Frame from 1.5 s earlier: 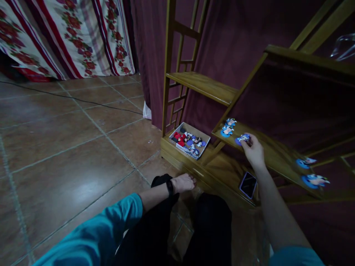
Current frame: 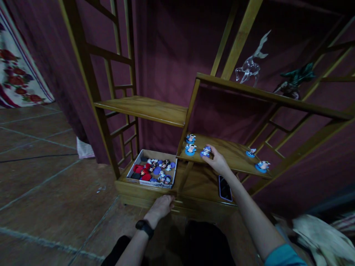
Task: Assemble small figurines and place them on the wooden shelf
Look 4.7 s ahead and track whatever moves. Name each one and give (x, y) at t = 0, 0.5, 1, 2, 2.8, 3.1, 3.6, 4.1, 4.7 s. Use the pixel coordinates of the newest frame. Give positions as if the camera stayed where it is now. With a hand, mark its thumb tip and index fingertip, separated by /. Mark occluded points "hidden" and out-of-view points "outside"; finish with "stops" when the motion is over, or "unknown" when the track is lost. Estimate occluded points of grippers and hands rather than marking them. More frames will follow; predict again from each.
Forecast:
left hand: (172, 207)/(175, 201) (173, 204)/(175, 199) (168, 199)/(168, 194) (130, 174)/(130, 172) (129, 173)/(127, 170) (130, 173)/(129, 170) (128, 173)/(127, 170) (132, 172)/(132, 169) (156, 171)/(156, 171)
right hand: (204, 157)/(206, 145) (204, 157)/(207, 145) (210, 154)/(216, 142) (166, 174)/(163, 171) (160, 171)/(159, 168) (160, 174)/(160, 172) (156, 173)/(159, 169) (161, 166)/(160, 169) (161, 171)/(161, 172)

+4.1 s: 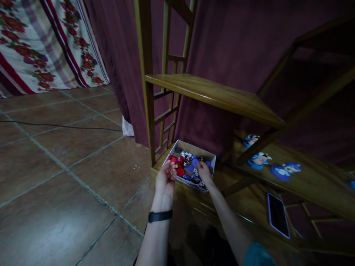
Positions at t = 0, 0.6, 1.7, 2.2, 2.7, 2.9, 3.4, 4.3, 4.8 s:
purple round base: (195, 163) (199, 171) (177, 164) (179, 164) (175, 164) (176, 164) (176, 165) (195, 170) (193, 171)
purple and white duck figure: hidden hidden (199, 176) (199, 176) (197, 172) (197, 170) (195, 167) (205, 169) (203, 168)
left hand: (171, 164)/(170, 161) (197, 171)/(196, 170) (179, 164)/(177, 165) (180, 165)/(179, 164) (176, 167)/(177, 166) (177, 166)/(176, 165) (178, 166)/(176, 165) (199, 173)/(198, 169) (202, 173)/(200, 170)
right hand: (198, 163)/(196, 165) (203, 172)/(201, 173) unknown

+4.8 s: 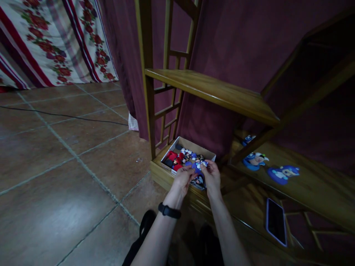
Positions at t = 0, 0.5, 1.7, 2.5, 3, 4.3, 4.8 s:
purple round base: (189, 167) (189, 167) (189, 167) (189, 167) (190, 167) (196, 170) (196, 170)

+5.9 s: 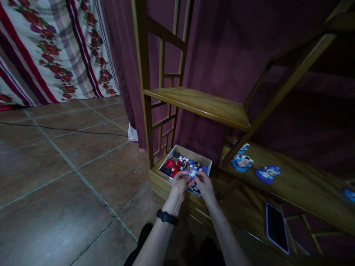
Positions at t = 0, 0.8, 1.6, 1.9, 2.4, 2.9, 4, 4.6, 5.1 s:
left hand: (191, 178)/(188, 173) (191, 175)/(189, 173) (192, 172)/(191, 167) (188, 171)/(188, 171) (188, 174)/(187, 174) (187, 174)/(187, 172) (189, 175)/(187, 173) (192, 176)/(186, 172) (193, 176)/(186, 172)

